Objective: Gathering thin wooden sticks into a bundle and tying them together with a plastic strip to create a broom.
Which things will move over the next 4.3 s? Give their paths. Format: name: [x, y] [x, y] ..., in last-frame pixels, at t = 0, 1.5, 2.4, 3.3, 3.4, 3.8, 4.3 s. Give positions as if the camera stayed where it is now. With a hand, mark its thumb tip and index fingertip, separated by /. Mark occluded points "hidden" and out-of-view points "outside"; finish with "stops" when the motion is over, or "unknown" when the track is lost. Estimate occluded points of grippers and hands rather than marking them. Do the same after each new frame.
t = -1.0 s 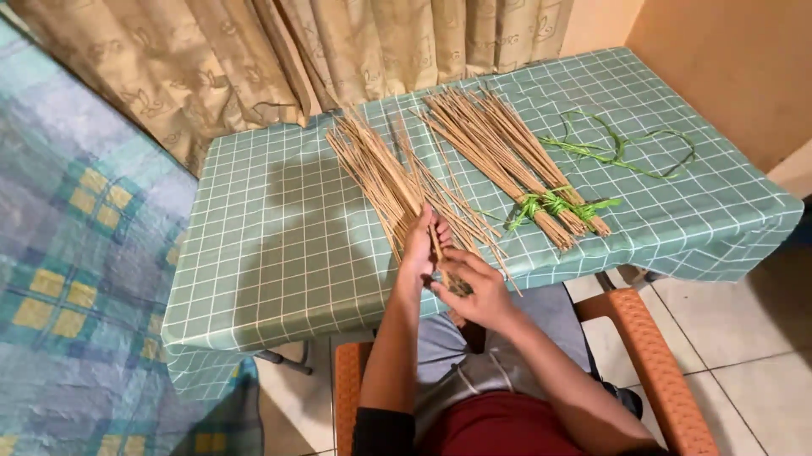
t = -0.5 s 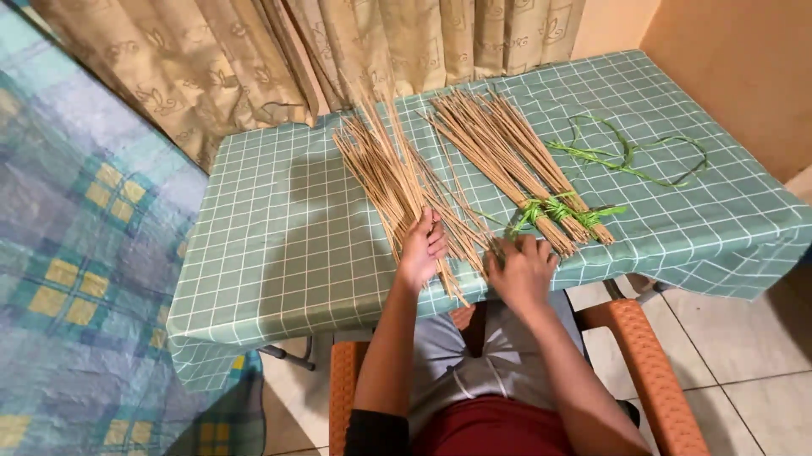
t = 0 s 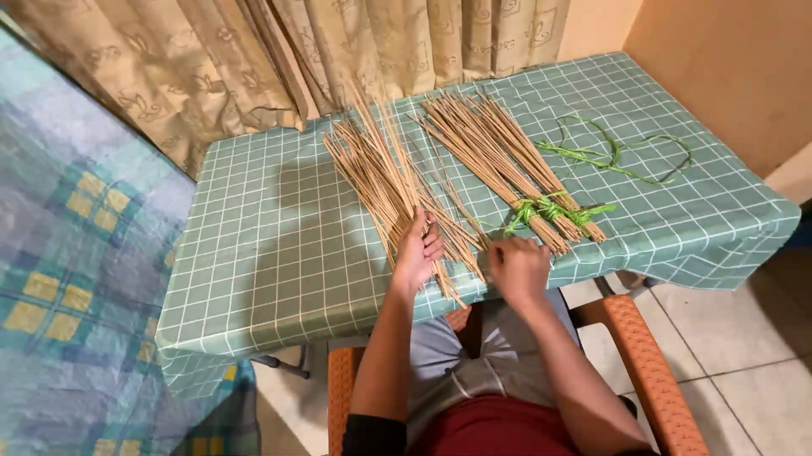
untied bundle of thin wooden sticks: [406, 184] [388, 179] [391, 184] [403, 181] [401, 180] [401, 180] [394, 183]
right hand: [490, 248]/[492, 249] [449, 294]/[460, 287] [441, 292]/[448, 276] [468, 253]/[477, 252] [472, 246]/[477, 248] [488, 234]/[491, 245] [440, 264]/[439, 264]

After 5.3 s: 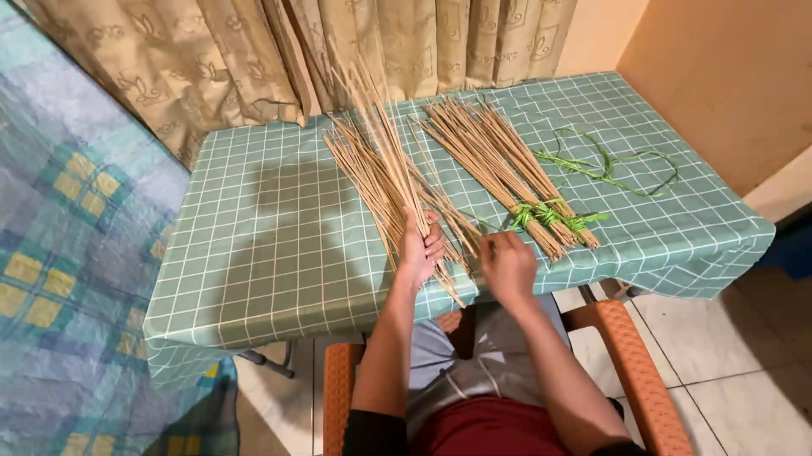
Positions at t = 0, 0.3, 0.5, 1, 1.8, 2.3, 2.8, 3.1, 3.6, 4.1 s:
untied bundle of thin wooden sticks: [400, 174] [401, 175] [402, 173] [401, 176] [395, 181] [401, 174] [407, 177] [404, 175] [419, 166] [426, 155]
thin wooden stick: [447, 203] [458, 193] [480, 189] [414, 188] hidden hidden hidden hidden hidden hidden
left hand: [404, 207]/[437, 217] [404, 206]/[436, 217] [405, 205]/[437, 217] [433, 207]/[442, 224] [407, 205]/[428, 218] [401, 205]/[431, 217] [413, 206]/[431, 218] [400, 207]/[429, 221] [419, 207]/[438, 219] [427, 214]/[442, 220]
right hand: [481, 242]/[484, 242] [492, 233]/[494, 232] [503, 229]/[504, 231] [447, 258]/[450, 259] [453, 285]/[453, 278] [436, 273]/[442, 264] [476, 266]/[486, 260] [486, 250]/[492, 250] [449, 222]/[452, 206] [419, 169]/[432, 159]

